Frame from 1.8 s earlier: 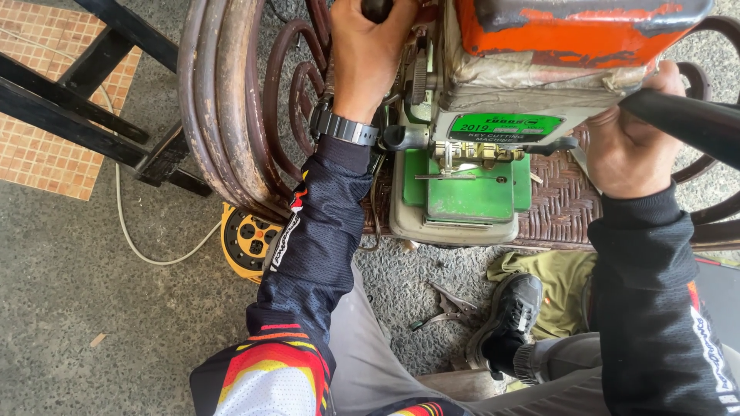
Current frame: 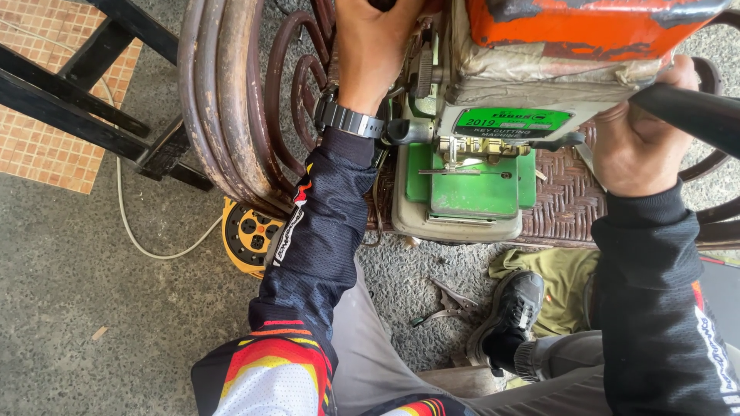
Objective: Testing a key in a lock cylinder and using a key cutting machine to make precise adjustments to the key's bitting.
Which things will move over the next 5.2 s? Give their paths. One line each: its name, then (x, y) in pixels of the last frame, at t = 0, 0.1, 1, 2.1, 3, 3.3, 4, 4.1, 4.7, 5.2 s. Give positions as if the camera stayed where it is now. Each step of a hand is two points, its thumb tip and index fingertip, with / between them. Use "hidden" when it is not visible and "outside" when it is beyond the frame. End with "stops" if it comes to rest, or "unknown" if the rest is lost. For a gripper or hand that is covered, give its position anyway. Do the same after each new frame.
small metal key blade: (452, 153) (452, 153) (457, 146) outside (669, 275) (652, 275) (644, 259) (644, 260) (643, 261) (631, 258)
silver lock cylinder: (441, 261) (441, 261) (441, 261) hidden (604, 255) (608, 261) (604, 248) (606, 250) (602, 252) (592, 251)
long black cutter feed lever: (691, 114) (694, 114) hidden hidden outside stops
left hand: outside/(411, 2) outside (413, 148)/(403, 117) (439, 263)/(443, 259) (617, 276)/(624, 254) (611, 280)/(630, 261) (603, 264)/(629, 216) (608, 268)/(631, 220) (596, 263)/(605, 242) (600, 268)/(614, 239)
right hand: (605, 75)/(634, 73) (605, 75)/(629, 70) (461, 162)/(447, 157) outside (659, 276)/(671, 273) (617, 273)/(632, 270) (615, 265)/(636, 255) (617, 269)/(640, 257) (619, 269)/(635, 263) (609, 258)/(627, 258)

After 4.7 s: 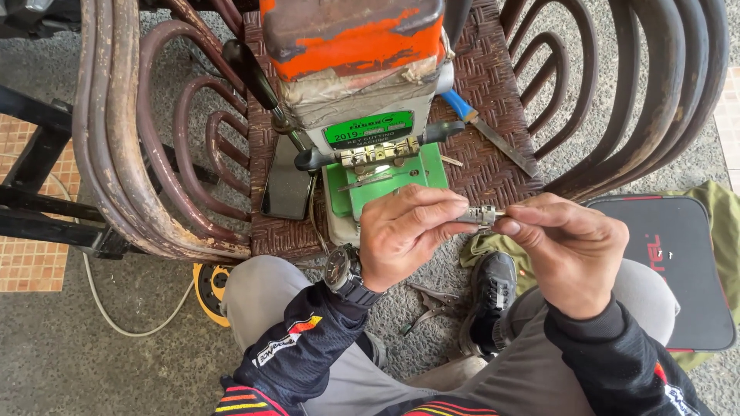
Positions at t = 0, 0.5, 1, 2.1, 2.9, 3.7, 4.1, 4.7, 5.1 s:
small metal key blade: (501, 214) (499, 213) (556, 200) (439, 245) (329, 159) (327, 162) (331, 161) stops
silver lock cylinder: (475, 215) (472, 217) hidden hidden (391, 268) stops
dark clamp knob: (311, 159) (311, 159) (311, 159) (311, 159) (319, 152) (314, 154) (315, 154) (310, 151) (293, 156)
left hand: (473, 226)/(463, 206) (479, 230)/(478, 201) (442, 261)/(443, 262) (454, 289)/(444, 295) (302, 148)/(313, 159) (298, 159)/(304, 149) (305, 167)/(311, 146) (298, 153)/(304, 150) (263, 33)/(266, 35)
right hand: (502, 225)/(512, 217) (498, 219)/(510, 214) (570, 207)/(594, 194) (457, 275)/(456, 270) (349, 170)/(345, 175) (352, 172)/(352, 180) (355, 175)/(353, 181) (354, 177)/(354, 173) (425, 76)/(405, 6)

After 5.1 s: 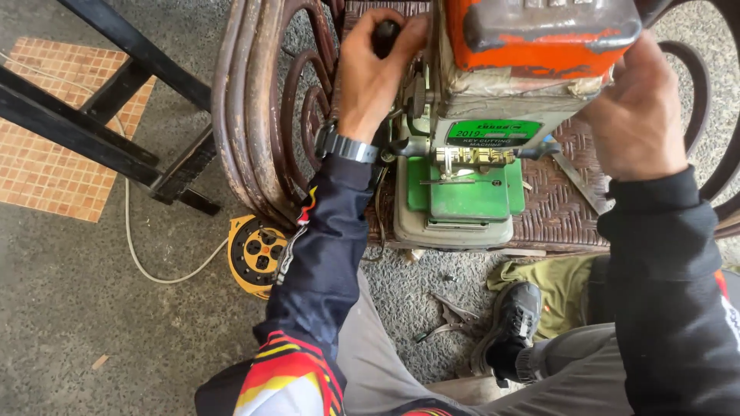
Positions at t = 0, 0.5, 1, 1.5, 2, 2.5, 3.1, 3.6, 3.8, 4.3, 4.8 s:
long black cutter feed lever: (650, 12) (647, 76) (646, 121) (646, 125) (646, 126) (644, 124) stops
left hand: (420, 28)/(409, 30) (413, 18)/(392, 48) (412, 18)/(413, 38) (411, 21)/(422, 31) (405, 21)/(381, 53) (410, 19)/(417, 37) (406, 18)/(388, 49) (413, 17)/(408, 40) (407, 19)/(386, 49) stops
right hand: (560, 100)/(569, 32) (601, 112)/(579, 65) (575, 89)/(592, 104) stops

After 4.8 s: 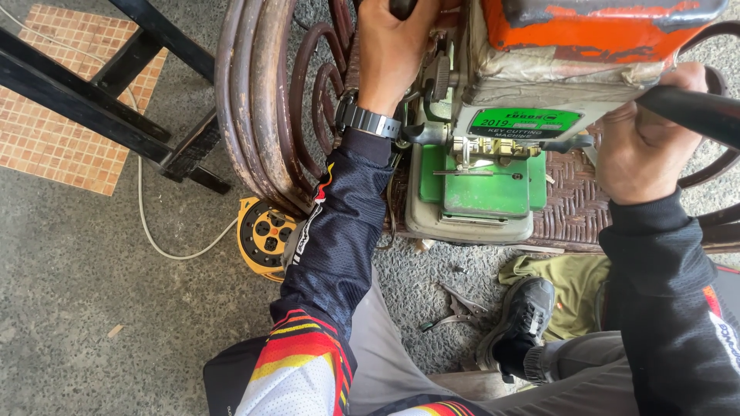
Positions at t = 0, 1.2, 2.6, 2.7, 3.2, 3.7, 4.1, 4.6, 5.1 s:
small metal key blade: (466, 153) (466, 153) (468, 150) (468, 153) (515, 318) (568, 341) (570, 339) (581, 318) outside
long black cutter feed lever: (696, 112) (732, 5) (705, 10) stops
left hand: outside/(408, 25) (400, 48)/(392, 9) (413, 130)/(410, 120) (411, 127)/(407, 153) (483, 288)/(501, 267) (524, 315)/(533, 285) (524, 317)/(532, 289) (532, 301)/(534, 269) (444, 277)/(457, 263)
right hand: (617, 76)/(644, 90) (642, 101)/(614, 6) (463, 167)/(462, 157) (465, 168)/(459, 161) (513, 311)/(508, 312) (551, 320)/(557, 317) (555, 308)/(559, 311) (571, 307)/(570, 299) outside

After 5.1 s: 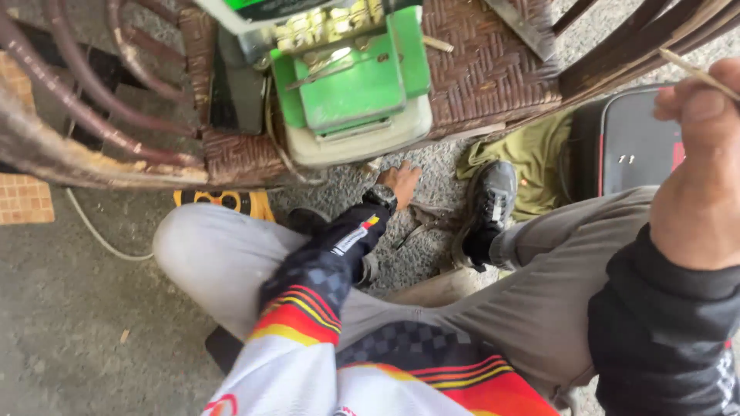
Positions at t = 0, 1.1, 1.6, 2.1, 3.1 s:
small metal key blade: (696, 73) (657, 72) (477, 134) (454, 132) (461, 142)
silver lock cylinder: hidden (483, 172) (435, 131) (429, 136) (445, 145)
left hand: (406, 194)/(415, 176) (497, 180)/(502, 169) (438, 152)/(440, 132) (417, 150)/(415, 144) (435, 160)/(438, 153)
right hand: (707, 100)/(711, 74) (637, 98)/(666, 77) (494, 150)/(497, 134) (476, 139)/(470, 125) (474, 150)/(466, 146)

